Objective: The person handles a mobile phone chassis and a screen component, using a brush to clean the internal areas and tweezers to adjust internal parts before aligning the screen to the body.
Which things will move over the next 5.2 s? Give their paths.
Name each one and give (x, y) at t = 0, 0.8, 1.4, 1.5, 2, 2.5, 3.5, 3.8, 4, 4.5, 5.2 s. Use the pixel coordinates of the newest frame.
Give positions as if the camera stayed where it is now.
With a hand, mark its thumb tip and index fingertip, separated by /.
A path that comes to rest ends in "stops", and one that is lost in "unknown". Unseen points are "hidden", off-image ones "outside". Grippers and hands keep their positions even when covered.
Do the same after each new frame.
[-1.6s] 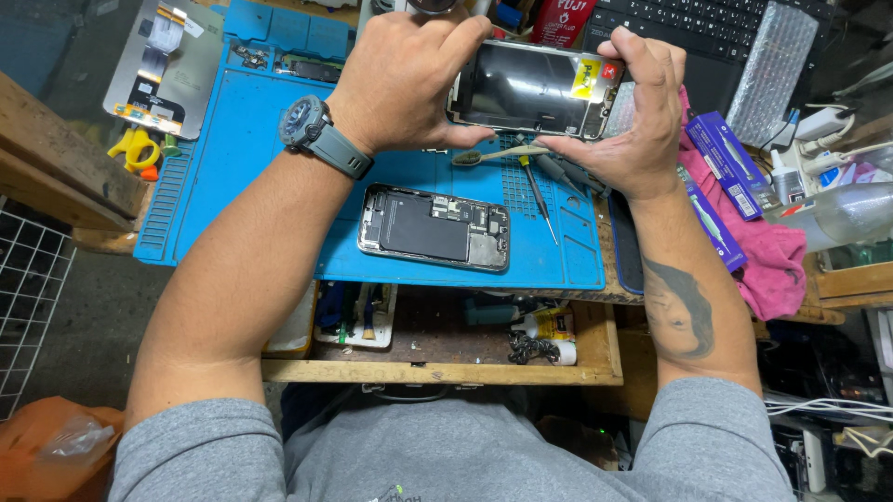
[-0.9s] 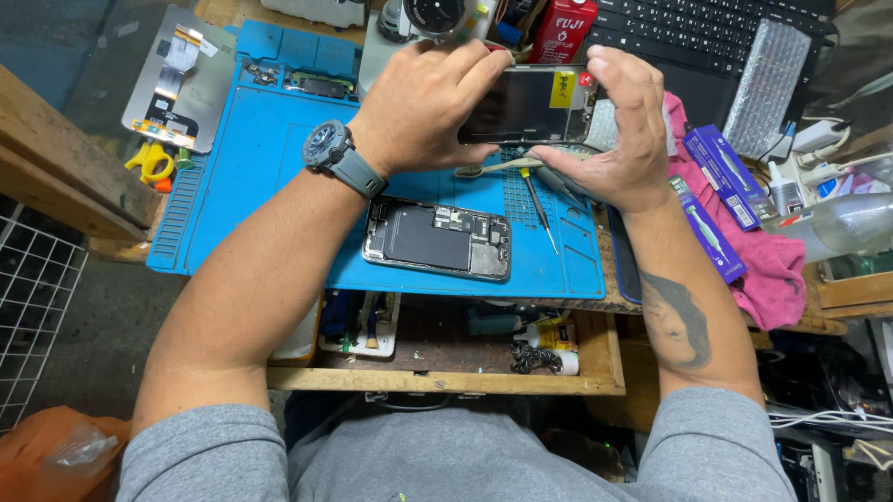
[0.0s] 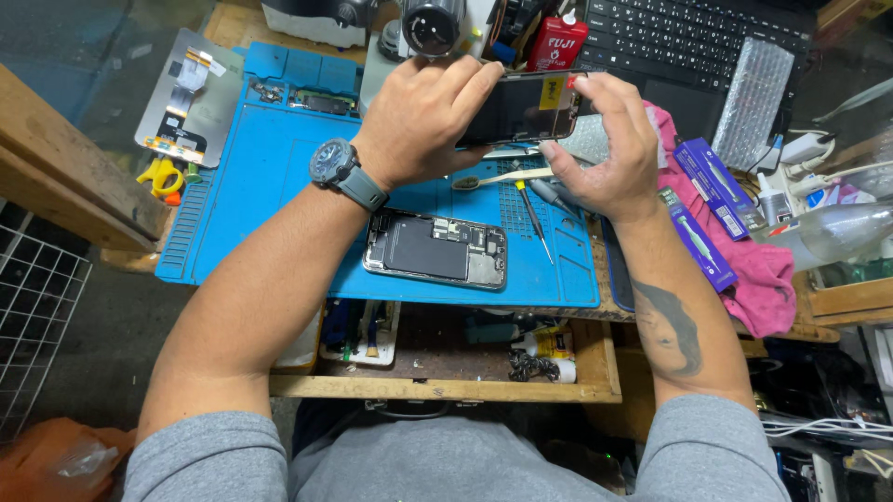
black phone screen with yellow and red stickers: (505, 110) (507, 108) (519, 108) (518, 108) (520, 106) (516, 116) (557, 124) (555, 127) (545, 120) (535, 122) (535, 115)
left hand: (483, 148)/(498, 62) (486, 148)/(497, 63) (497, 159)/(492, 63) (496, 159)/(493, 65) (491, 151)/(498, 62) (485, 155)/(508, 74) (511, 157)/(490, 147) (514, 163)/(497, 148) (505, 168)/(482, 123) (495, 165)/(486, 115) (488, 158)/(489, 109)
right hand: (543, 145)/(581, 81) (544, 139)/(579, 84) (534, 159)/(615, 64) (534, 158)/(616, 63) (537, 153)/(611, 63) (538, 151)/(583, 75) (576, 122)/(601, 91) (566, 127)/(613, 98) (562, 163)/(686, 69) (536, 170)/(597, 73) (536, 159)/(593, 78)

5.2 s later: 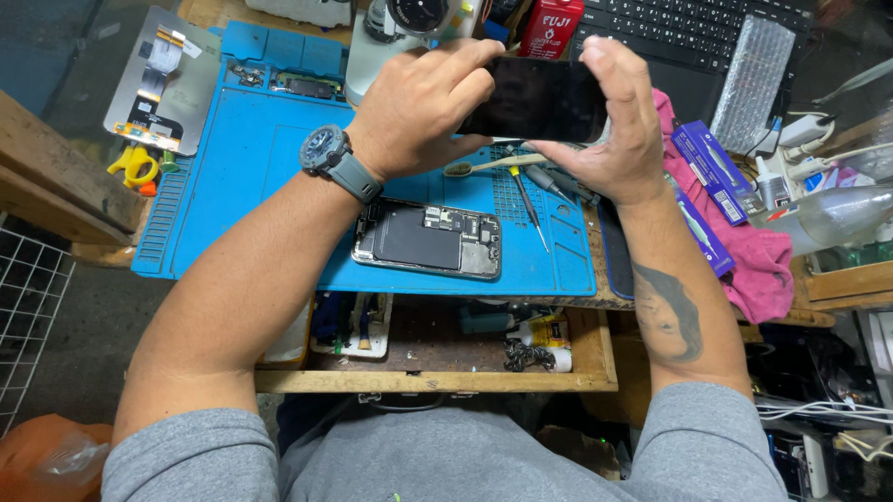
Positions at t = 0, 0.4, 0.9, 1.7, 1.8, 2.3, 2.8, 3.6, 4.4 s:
black phone screen with yellow and red stickers: (527, 98) (537, 99) (538, 98) (539, 98) (537, 98) (527, 90) (534, 89) (557, 85) (554, 93)
left hand: (479, 143)/(479, 91) (489, 145)/(479, 89) (489, 146)/(476, 91) (483, 141)/(478, 92) (484, 142)/(481, 90) (479, 134)/(479, 86) (481, 129)/(473, 66) (493, 120)/(471, 57) (496, 138)/(464, 71)
right hand: (528, 144)/(588, 57) (534, 152)/(617, 37) (538, 150)/(623, 44) (538, 148)/(620, 55) (538, 148)/(618, 57) (533, 146)/(609, 43) (547, 136)/(604, 58) (555, 141)/(628, 54) (560, 146)/(622, 68)

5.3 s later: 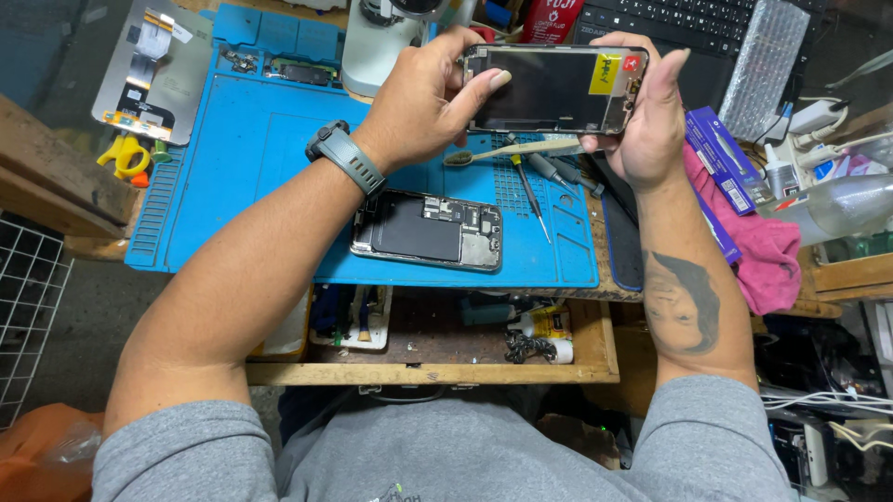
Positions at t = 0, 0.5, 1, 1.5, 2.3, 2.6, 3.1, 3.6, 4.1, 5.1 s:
black phone screen with yellow and red stickers: (553, 89) (555, 87) (561, 80) (567, 82) (565, 83) (563, 85) (562, 84) (560, 83) (556, 66) (554, 62)
left hand: (497, 80)/(492, 58) (491, 101)/(493, 36) (495, 127)/(495, 19) (497, 133)/(492, 31) (498, 136)/(492, 34) (498, 138)/(490, 37) (498, 139)/(489, 39) (497, 136)/(487, 38) (493, 120)/(476, 21) (495, 115)/(474, 8)
right hand: (687, 58)/(599, 57) (621, 56)/(600, 50) (669, 42)/(614, 52) (695, 41)/(617, 38) (706, 49)/(619, 38) (710, 49)/(617, 38) (711, 47)/(618, 38) (678, 52)/(622, 33) (630, 89)/(627, 18) (634, 80)/(621, 20)

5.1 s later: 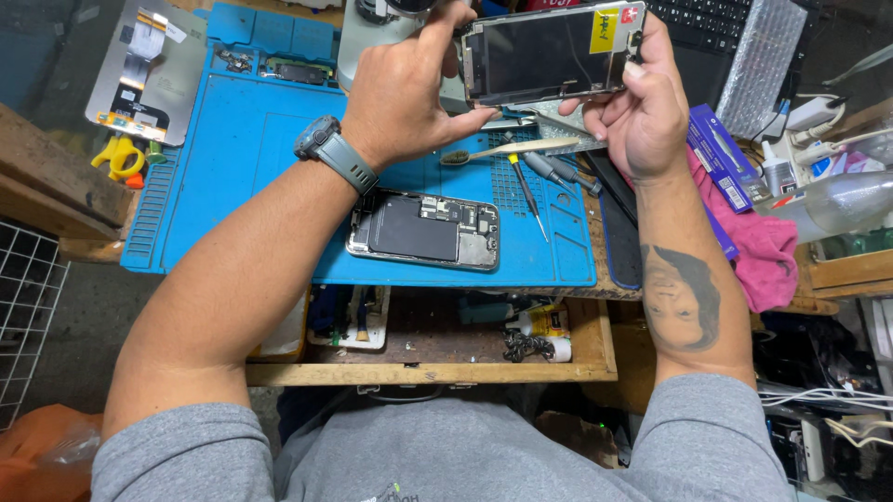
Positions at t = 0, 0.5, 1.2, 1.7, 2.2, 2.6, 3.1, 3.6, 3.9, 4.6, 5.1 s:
black phone screen with yellow and red stickers: (551, 54) (550, 52) (548, 53) (549, 54) (548, 54) (548, 59) (547, 74) (546, 90) (543, 94) stops
left hand: (491, 109)/outside (490, 108)/(473, 6) (489, 108)/outside (488, 106)/outside (488, 107)/(472, 6) (488, 110)/(476, 12) (485, 116)/(482, 19) (479, 126)/(487, 27) (479, 130)/(484, 33) stops
right hand: (632, 72)/(619, 10) (621, 61)/(611, 24) (619, 62)/(606, 28) (621, 59)/(603, 30) (630, 48)/(597, 34) (618, 51)/(591, 42) (637, 58)/(615, 27) (633, 76)/(612, 48) (628, 84)/(607, 54) (624, 90)/(603, 62) (617, 87)/(599, 63)

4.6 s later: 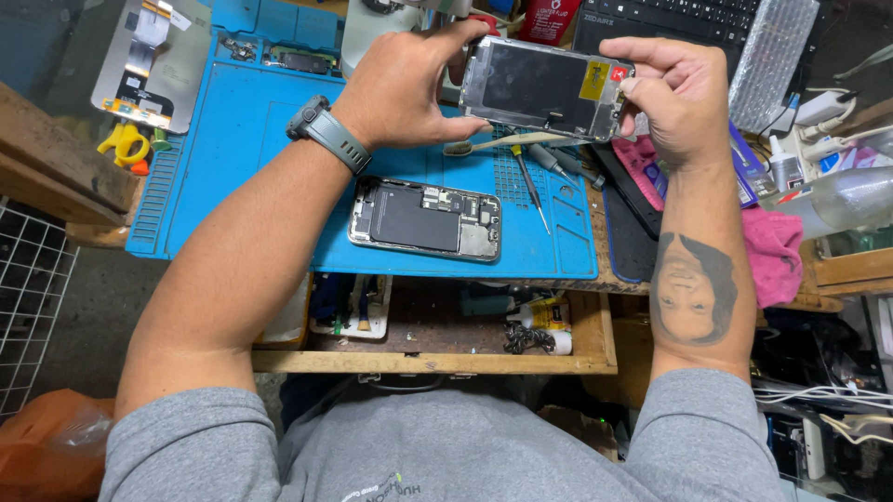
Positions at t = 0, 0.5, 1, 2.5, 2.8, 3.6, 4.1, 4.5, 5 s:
black phone screen with yellow and red stickers: (546, 89) (544, 89) (542, 88) (531, 71) (530, 67) (518, 73) (515, 73) (511, 73) (518, 75)
left hand: (481, 123)/(487, 23) (481, 124)/(488, 24) (479, 126)/(484, 27) (485, 117)/(479, 21) (483, 112)/(479, 20) (485, 116)/(515, 11) (488, 121)/(505, 22) (491, 121)/(503, 16) (484, 120)/(509, 29)
right hand: (629, 80)/(608, 50) (622, 77)/(604, 52) (623, 83)/(599, 51) (583, 72)/(599, 46) (574, 66)/(593, 50) (576, 59)/(586, 56) (567, 62)/(580, 56) (556, 65)/(577, 53) (561, 67)/(586, 39)

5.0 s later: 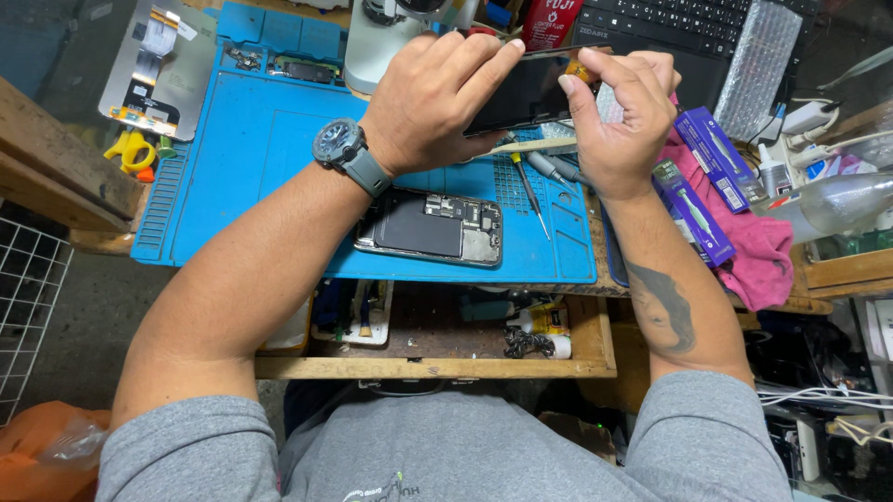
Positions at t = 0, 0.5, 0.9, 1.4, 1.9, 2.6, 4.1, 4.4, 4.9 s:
black phone screen with yellow and red stickers: (522, 91) (535, 91) (535, 97) (534, 101) (527, 101) (526, 99) (525, 81) (532, 79) (405, 138)
left hand: (488, 133)/(514, 48) (488, 120)/(524, 56) (488, 131)/(521, 58) (491, 133)/(520, 60) (490, 136)/(516, 58) (488, 133)/(517, 60) (492, 134)/(486, 34) (497, 132)/(490, 32) (398, 183)/(360, 111)
right hand: (562, 83)/(586, 57) (579, 85)/(593, 80) (573, 92)/(581, 88) (578, 95)/(579, 82) (578, 95)/(594, 68) (572, 105)/(591, 72) (599, 119)/(615, 26) (602, 119)/(638, 28) (602, 126)/(658, 24)

